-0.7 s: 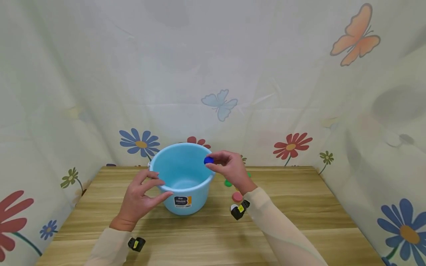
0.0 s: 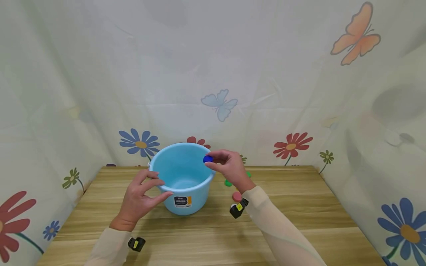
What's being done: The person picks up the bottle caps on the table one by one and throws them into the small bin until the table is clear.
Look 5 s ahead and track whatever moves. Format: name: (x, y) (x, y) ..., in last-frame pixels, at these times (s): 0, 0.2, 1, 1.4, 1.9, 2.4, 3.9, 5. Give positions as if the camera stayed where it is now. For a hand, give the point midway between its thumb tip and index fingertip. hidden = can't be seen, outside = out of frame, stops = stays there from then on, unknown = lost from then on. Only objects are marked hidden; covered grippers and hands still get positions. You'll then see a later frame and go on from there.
right hand: (203, 159) (203, 159) (204, 157) (205, 157) (209, 157) (217, 159) (235, 168) (242, 180)

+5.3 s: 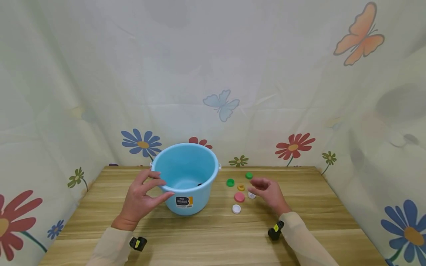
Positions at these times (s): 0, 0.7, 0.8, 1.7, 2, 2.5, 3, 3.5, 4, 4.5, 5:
white bottle cap: (252, 195) (252, 195) (252, 195) (252, 194) (252, 194) (252, 194) (252, 193) (250, 187) (248, 178) (244, 172) (240, 167)
right hand: (245, 183) (245, 188) (245, 188) (245, 191) (245, 192) (245, 192) (246, 191) (244, 186) (242, 177) (238, 171) (234, 166)

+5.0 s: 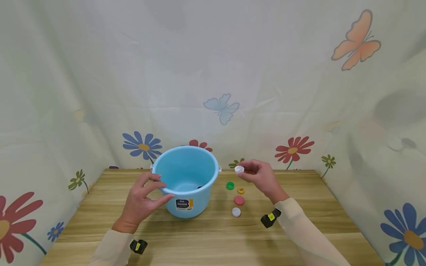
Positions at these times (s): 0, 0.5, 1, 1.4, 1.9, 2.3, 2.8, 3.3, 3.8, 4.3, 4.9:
white bottle cap: (239, 169) (230, 165) (222, 164) (215, 162) (210, 162) (208, 161) (206, 158) (205, 158) (204, 158) (204, 157) hidden
right hand: (233, 169) (225, 165) (217, 163) (210, 161) (205, 161) (204, 160) (202, 157) stops

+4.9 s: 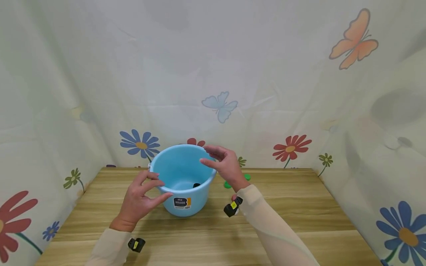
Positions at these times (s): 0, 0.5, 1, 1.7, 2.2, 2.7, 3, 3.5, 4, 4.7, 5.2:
right hand: (200, 153) (205, 156) (212, 158) (219, 166) (222, 175) (225, 182) (228, 187) (229, 193) (228, 200) (227, 206) (227, 208)

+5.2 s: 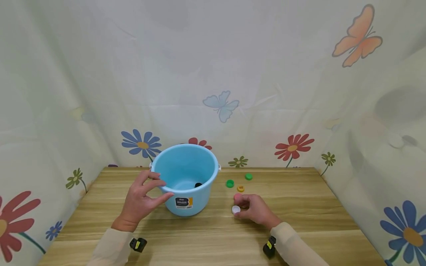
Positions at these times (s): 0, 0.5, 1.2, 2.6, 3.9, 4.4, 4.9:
white bottle cap: (236, 209) (236, 210) (236, 211) (235, 186) (227, 168) (222, 164) (214, 163)
right hand: (230, 208) (230, 209) (230, 209) (228, 185) (221, 167) (215, 164) (209, 162)

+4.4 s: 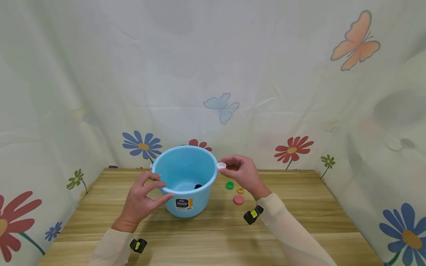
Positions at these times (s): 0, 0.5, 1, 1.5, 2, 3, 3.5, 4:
white bottle cap: (222, 166) (214, 164) (210, 161) (206, 159) (204, 158) (203, 158) hidden hidden
right hand: (215, 165) (209, 163) (205, 159) (201, 158) stops

